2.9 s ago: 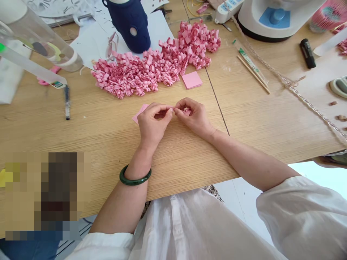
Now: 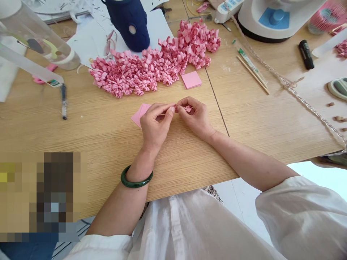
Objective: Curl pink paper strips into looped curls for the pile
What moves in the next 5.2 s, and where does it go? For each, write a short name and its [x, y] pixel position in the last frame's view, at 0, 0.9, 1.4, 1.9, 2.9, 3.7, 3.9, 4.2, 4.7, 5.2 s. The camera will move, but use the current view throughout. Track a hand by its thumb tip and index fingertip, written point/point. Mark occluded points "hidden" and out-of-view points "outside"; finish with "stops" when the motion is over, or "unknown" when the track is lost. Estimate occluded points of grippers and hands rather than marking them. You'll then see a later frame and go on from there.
left hand: [173, 107]/[177, 106] [169, 107]/[172, 107] [169, 109]/[172, 109] stops

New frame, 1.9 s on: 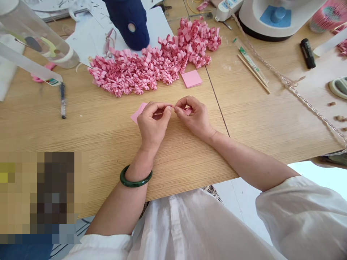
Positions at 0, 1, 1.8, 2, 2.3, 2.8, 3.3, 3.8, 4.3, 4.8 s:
left hand: [169, 108]/[172, 108] [168, 110]/[172, 110] [173, 106]/[174, 107] [173, 106]/[174, 107] [172, 107]/[173, 107] [171, 104]/[172, 108] [173, 104]/[174, 109] [171, 105]/[173, 110] [171, 104]/[171, 110] [167, 99]/[172, 108]

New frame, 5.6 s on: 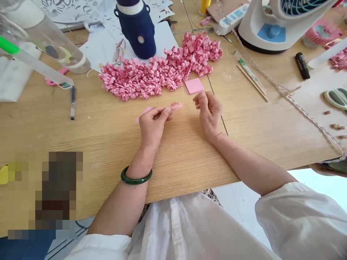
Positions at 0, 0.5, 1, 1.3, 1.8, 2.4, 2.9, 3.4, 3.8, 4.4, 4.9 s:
pink paper strip with curled fringe: [176, 107] [182, 109] [184, 107] [189, 106] [191, 105] [191, 106] [189, 110] [192, 105] [192, 105] [189, 104] [189, 105]
left hand: [171, 108]/[172, 109] [176, 108]/[174, 111] [176, 109]/[172, 113] [179, 109]/[174, 114] [179, 109]/[177, 111] [177, 111]/[178, 113] [174, 113]/[176, 117] [177, 115]/[182, 115] [180, 113]/[183, 109] [178, 110]/[180, 114] [175, 110]/[177, 113]
right hand: [198, 92]/[192, 102] [187, 93]/[181, 112] [182, 101]/[179, 109] [175, 109]/[178, 112] [178, 108]/[181, 111] [177, 111]/[180, 112] [176, 114]/[177, 117] [180, 112]/[180, 112] [177, 107]/[181, 111] [176, 109]/[181, 110] [174, 112]/[178, 112]

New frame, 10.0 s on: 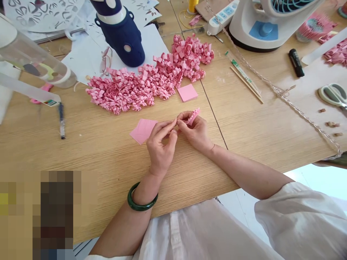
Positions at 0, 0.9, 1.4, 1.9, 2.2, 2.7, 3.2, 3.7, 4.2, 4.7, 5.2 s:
pink paper strip with curled fringe: [192, 118] [182, 117] [182, 118] [182, 119] [184, 119] [186, 117] [186, 115] [184, 116] [182, 119] [181, 121] [185, 116]
left hand: [175, 129]/[178, 120] [170, 122]/[170, 127] [169, 124]/[171, 124] [168, 126]/[171, 126] [168, 127]/[173, 124] [173, 128]/[178, 122] [172, 125]/[175, 124] [173, 126]/[174, 126] [170, 125]/[169, 128] [167, 127]/[168, 130] [171, 130]/[177, 123]
right hand: [174, 121]/[178, 122] [169, 123]/[174, 124] [168, 125]/[173, 124] [168, 126]/[173, 128] [169, 125]/[174, 126] [173, 122]/[176, 123] [170, 124]/[178, 126] [172, 124]/[177, 124] [169, 125]/[176, 126] [167, 129]/[171, 128] [172, 123]/[175, 123]

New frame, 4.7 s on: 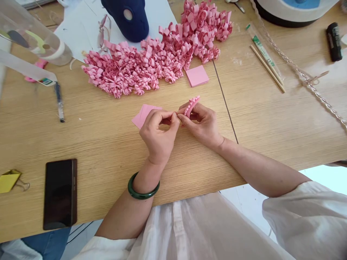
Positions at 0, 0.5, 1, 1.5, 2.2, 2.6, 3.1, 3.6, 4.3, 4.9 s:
pink paper strip with curled fringe: [190, 108] [195, 102] [195, 102] [191, 102] [189, 107] [193, 103] [194, 103] [190, 106] [192, 108] [194, 104]
left hand: [173, 114]/[175, 118] [178, 117]/[186, 110] [181, 114]/[185, 109] [179, 111]/[179, 114] [174, 113]/[177, 115] [178, 118]/[185, 110] [181, 114]/[185, 111] [176, 113]/[176, 116] [176, 114]/[175, 117] [178, 117]/[184, 110]
right hand: [174, 115]/[177, 116] [180, 109]/[183, 110] [181, 110]/[184, 111] [179, 111]/[183, 113] [175, 113]/[183, 116] [180, 111]/[183, 112] [180, 110]/[184, 112] [178, 112]/[180, 113] [176, 114]/[180, 115] [179, 109]/[182, 111]

